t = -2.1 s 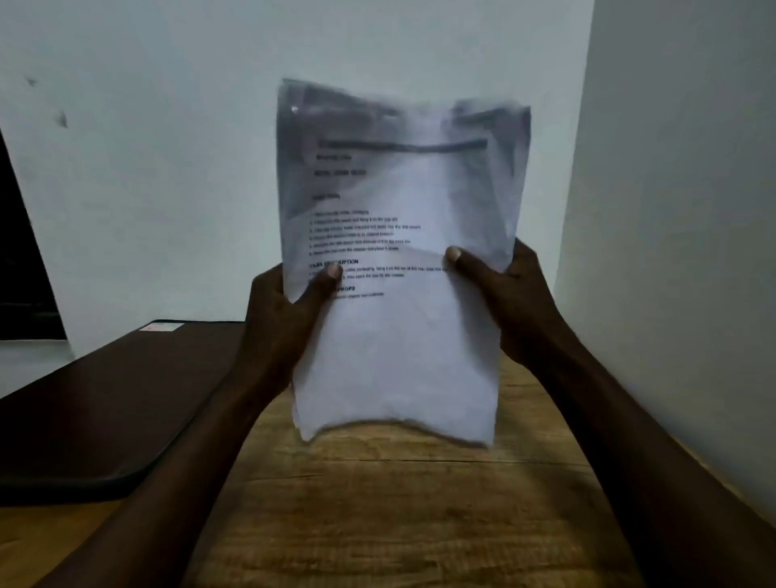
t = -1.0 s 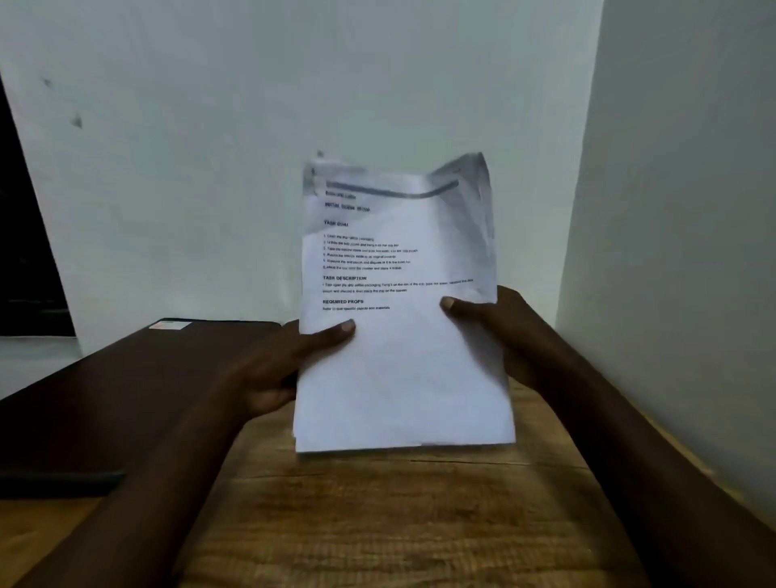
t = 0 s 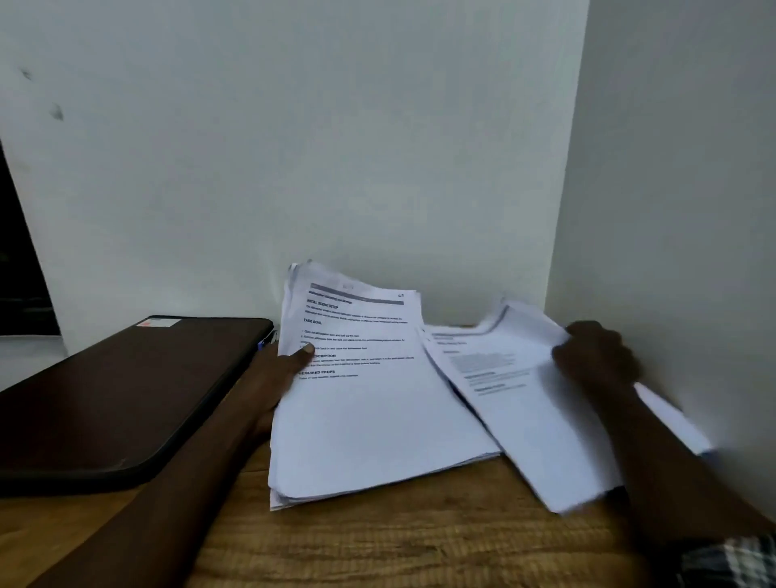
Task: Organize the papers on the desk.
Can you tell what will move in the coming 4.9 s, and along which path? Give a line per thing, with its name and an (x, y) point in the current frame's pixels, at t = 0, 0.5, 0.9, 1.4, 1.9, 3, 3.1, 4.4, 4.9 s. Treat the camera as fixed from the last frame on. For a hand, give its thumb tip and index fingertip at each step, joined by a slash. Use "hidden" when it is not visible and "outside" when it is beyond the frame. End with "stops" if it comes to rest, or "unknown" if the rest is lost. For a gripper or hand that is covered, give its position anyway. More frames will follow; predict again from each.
stack of printed papers: (361, 382) (352, 382) (358, 379) (374, 386) (347, 383) (376, 392) (367, 392) (424, 371) (420, 367)
printed text sheet: (540, 400) (562, 412) (573, 415) (573, 415) hidden hidden hidden hidden hidden
printed text sheet: (364, 382) (352, 380) (361, 376) (381, 384) (540, 404) (581, 404) stops
printed text sheet: hidden hidden hidden hidden (349, 383) (376, 392) (367, 389) hidden (171, 407)
left hand: (315, 348)/(321, 343) (301, 345)/(307, 345) (308, 340)/(320, 336) (317, 333)/(331, 329) (299, 350)/(306, 343) (317, 359)/(325, 353) (304, 358)/(307, 355) unknown
right hand: (564, 352)/(566, 336) (463, 370)/(482, 355) (465, 323)/(476, 333) (442, 354)/(444, 352) (572, 369)/(580, 355) (425, 340)/(411, 352) (426, 336)/(410, 353) (467, 334)/(462, 334) (468, 323)/(460, 324)

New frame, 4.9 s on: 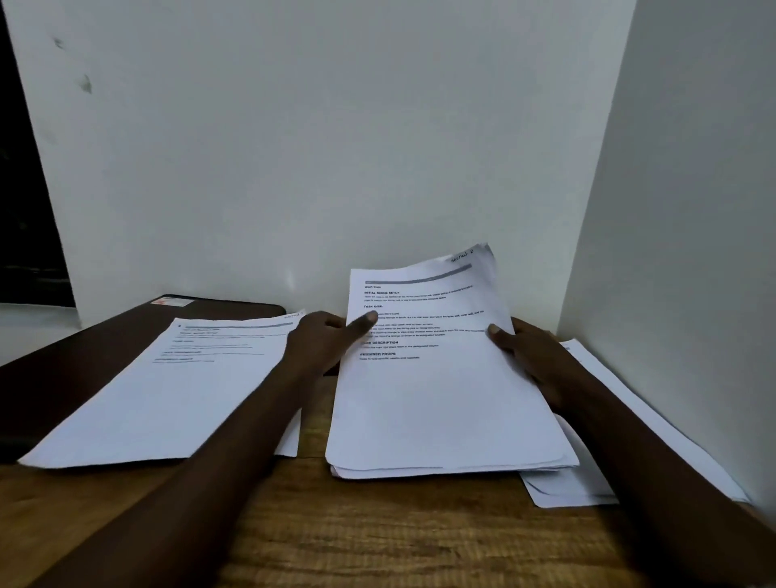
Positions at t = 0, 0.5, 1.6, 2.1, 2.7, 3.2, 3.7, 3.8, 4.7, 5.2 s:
stack of printed papers: (436, 366) (442, 390) (443, 367) (431, 354) (415, 379) (375, 353) (373, 345) (381, 345) (403, 370) (397, 374)
printed text sheet: (436, 366) (388, 343) (220, 378) (203, 380) stops
printed text sheet: hidden hidden (447, 368) (433, 356) (452, 344) (565, 404) (621, 412) stops
printed text sheet: hidden hidden hidden hidden hidden (380, 350) (378, 342) (385, 340) (404, 362) (359, 327)
left hand: (389, 316)/(362, 345) (316, 317)/(319, 328) (269, 349)/(242, 334) (380, 312)/(390, 326) (363, 327)/(371, 326) (319, 327)/(323, 321) (319, 323)/(323, 315) (323, 320)/(329, 312) (338, 333)/(342, 328) (291, 314)/(292, 319)
right hand: (488, 325)/(479, 326) (473, 324)/(465, 325) (490, 326)/(483, 321) (484, 311)/(474, 312) (503, 317)/(506, 326) (608, 363)/(622, 342) (486, 342)/(500, 340) (478, 311)/(469, 331) (449, 329)/(435, 330) (456, 329)/(446, 321)

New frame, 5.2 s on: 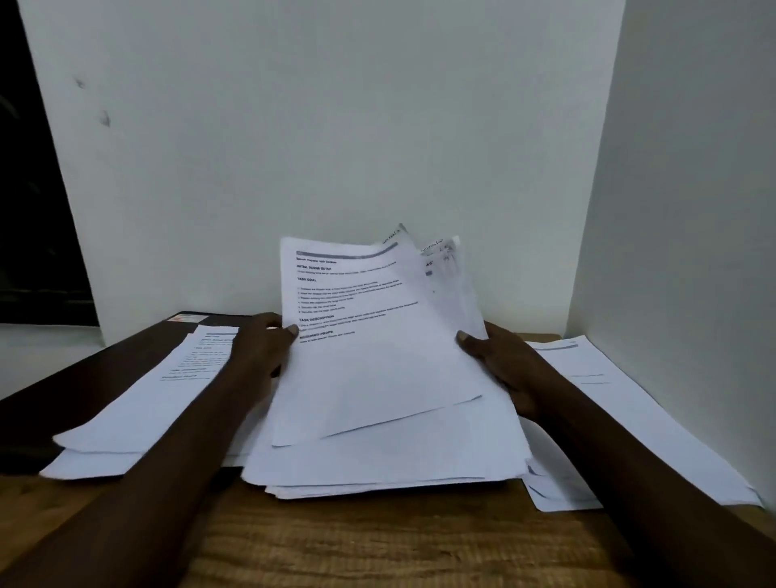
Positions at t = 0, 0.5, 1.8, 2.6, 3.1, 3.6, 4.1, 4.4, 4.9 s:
stack of printed papers: (400, 382) (412, 402) (437, 369) (386, 367) (389, 386) (389, 367) (396, 369) (376, 321) (380, 325)
printed text sheet: (361, 337) (369, 343) (211, 390) stops
printed text sheet: hidden hidden (438, 372) (567, 388) (585, 409) (613, 413) (613, 413) (613, 413) hidden
printed text sheet: hidden hidden hidden (382, 370) (386, 388) (385, 366) (421, 353) (579, 367) (627, 419)
left hand: (296, 327)/(298, 331) (295, 314)/(295, 328) (382, 342)/(388, 331) (345, 343)/(353, 327) (341, 360)/(352, 344) (340, 330)/(349, 306) (348, 346)/(356, 329) (320, 332)/(322, 317) (323, 332)/(326, 313)
right hand: (456, 336)/(446, 329) (451, 328)/(443, 327) (479, 321)/(467, 323) (593, 358)/(608, 362) (492, 389)/(523, 370) (440, 348)/(447, 352) (483, 338)/(478, 326) (628, 364)/(637, 373) (510, 367)/(530, 342)

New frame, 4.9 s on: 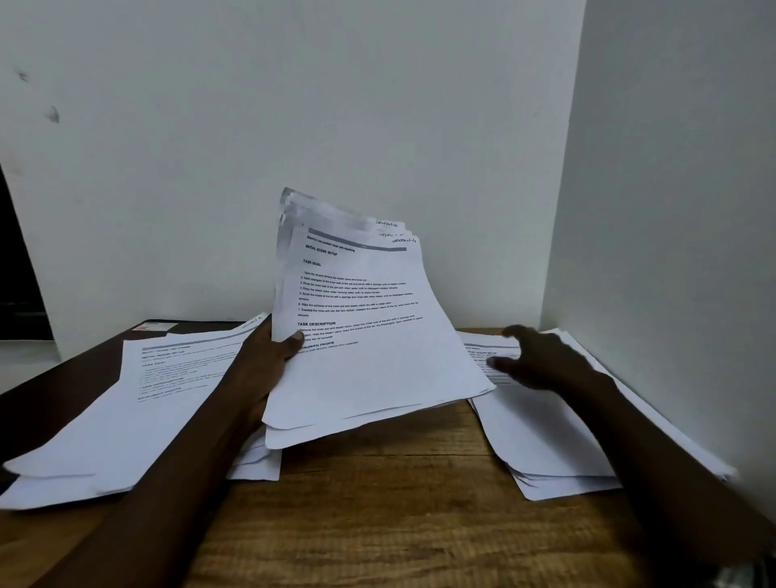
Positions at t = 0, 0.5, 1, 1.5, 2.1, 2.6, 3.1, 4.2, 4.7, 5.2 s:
stack of printed papers: (361, 325) (388, 360) (395, 361) (431, 340) (430, 329) (418, 344) (409, 372) (367, 375) (372, 371) (352, 362)
printed text sheet: (364, 325) (392, 358) (357, 344) (217, 378) (148, 403) stops
printed text sheet: hidden hidden hidden (430, 346) (428, 333) (417, 349) (412, 367) (581, 402) (581, 402) hidden
printed text sheet: hidden hidden hidden hidden hidden hidden hidden (370, 377) (385, 367) (556, 402)
left hand: (303, 335)/(305, 315) (324, 348)/(333, 329) (288, 335)/(289, 331) (162, 380)/(137, 341) (334, 383)/(333, 387) (299, 307)/(316, 327) (353, 330)/(363, 330) (315, 340)/(325, 323) (312, 328)/(324, 316) (295, 329)/(300, 312)
right hand: (490, 361)/(508, 336) (467, 291)/(425, 312) (447, 325)/(437, 323) (485, 317)/(479, 313) (489, 306)/(485, 303) (472, 311)/(464, 308) (460, 342)/(475, 324) (433, 330)/(451, 337) (454, 335)/(453, 325) (608, 372)/(612, 365)

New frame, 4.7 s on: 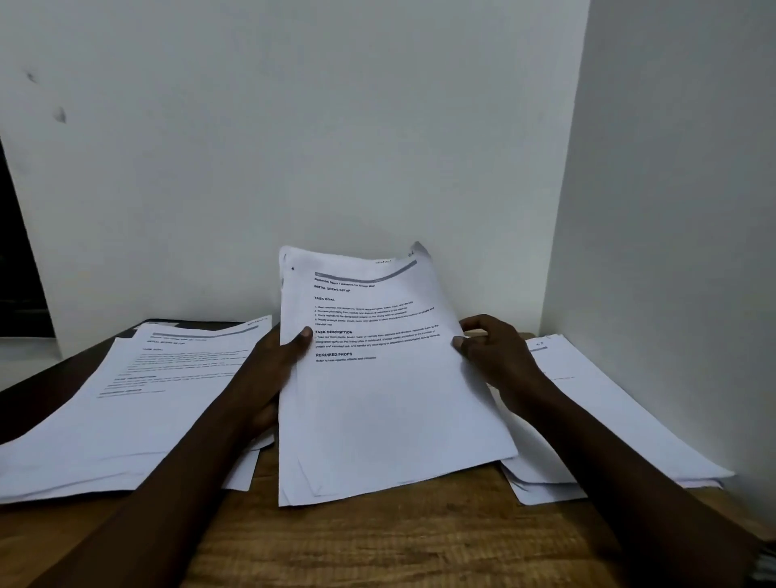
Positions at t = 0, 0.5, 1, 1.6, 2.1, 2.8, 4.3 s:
stack of printed papers: (370, 373) (351, 364) (364, 354) (411, 364) (395, 364) (406, 347) (282, 302)
printed text sheet: (382, 370) (553, 408) (575, 420) stops
printed text sheet: hidden (353, 368) (363, 357) (318, 361) (179, 402) (176, 408) (120, 415)
sheet with photos and QR code: hidden hidden hidden (429, 363) (391, 368) (399, 358) (384, 408)
left hand: (311, 330)/(324, 318) (294, 331)/(300, 314) (302, 324)/(317, 309) (264, 319)/(260, 326) (135, 390)/(109, 358) (233, 391)/(208, 357) (233, 323)/(249, 320)
right hand: (452, 339)/(451, 330) (606, 378)/(610, 372) (465, 295)/(413, 326) (442, 332)/(437, 327) (447, 331)/(443, 326) (460, 320)/(456, 316) (446, 385)/(446, 371)

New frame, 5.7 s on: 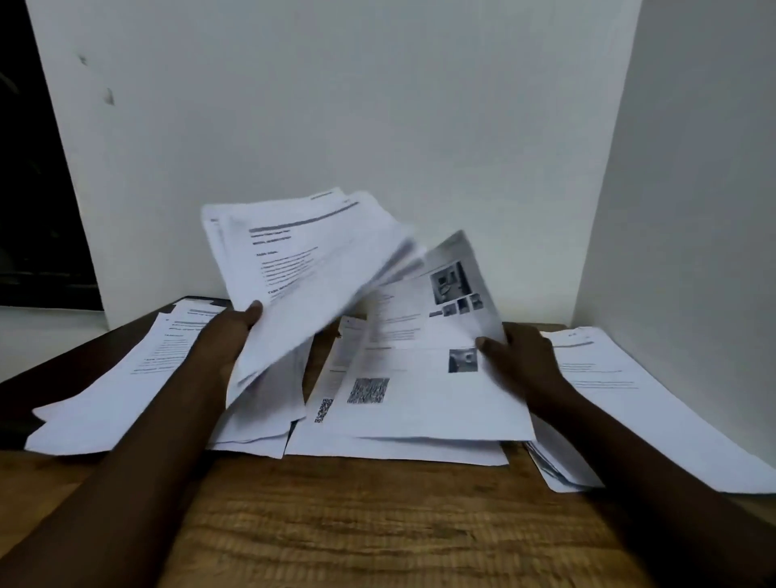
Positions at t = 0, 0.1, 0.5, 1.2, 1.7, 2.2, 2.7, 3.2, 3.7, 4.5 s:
stack of printed papers: (303, 276) (347, 296) (386, 325) (373, 355) (359, 339) (376, 346) (298, 288) (349, 312) (378, 347) (302, 272)
sheet with photos and QR code: (424, 352) (413, 387) hidden hidden (466, 398) (466, 398) (466, 398) hidden hidden hidden
printed text sheet: (315, 279) (353, 296) (393, 331) (557, 378) (613, 400) (620, 404) stops
sheet with photos and QR code: hidden hidden hidden (376, 359) (362, 341) (381, 350) (497, 308) (415, 411) (391, 408) (348, 402)
sheet with photos and QR code: hidden hidden hidden hidden hidden hidden (307, 294) (355, 318) (398, 353) (439, 357)
left hand: (256, 297)/(262, 307) (274, 298)/(284, 300) (314, 312)/(325, 306) (326, 335)/(334, 327) (306, 323)/(310, 315) (318, 314)/(332, 313) (253, 314)/(260, 303) (288, 317)/(300, 306) (324, 322)/(337, 319) (259, 308)/(272, 302)
right hand: (478, 337)/(481, 348) (469, 351)/(476, 365) (490, 304)/(482, 322) (608, 358)/(602, 342) (502, 377)/(530, 353) (441, 344)/(446, 330) (547, 322)/(539, 336) (452, 366)/(472, 345) (447, 334)/(460, 319) (492, 338)/(494, 342)

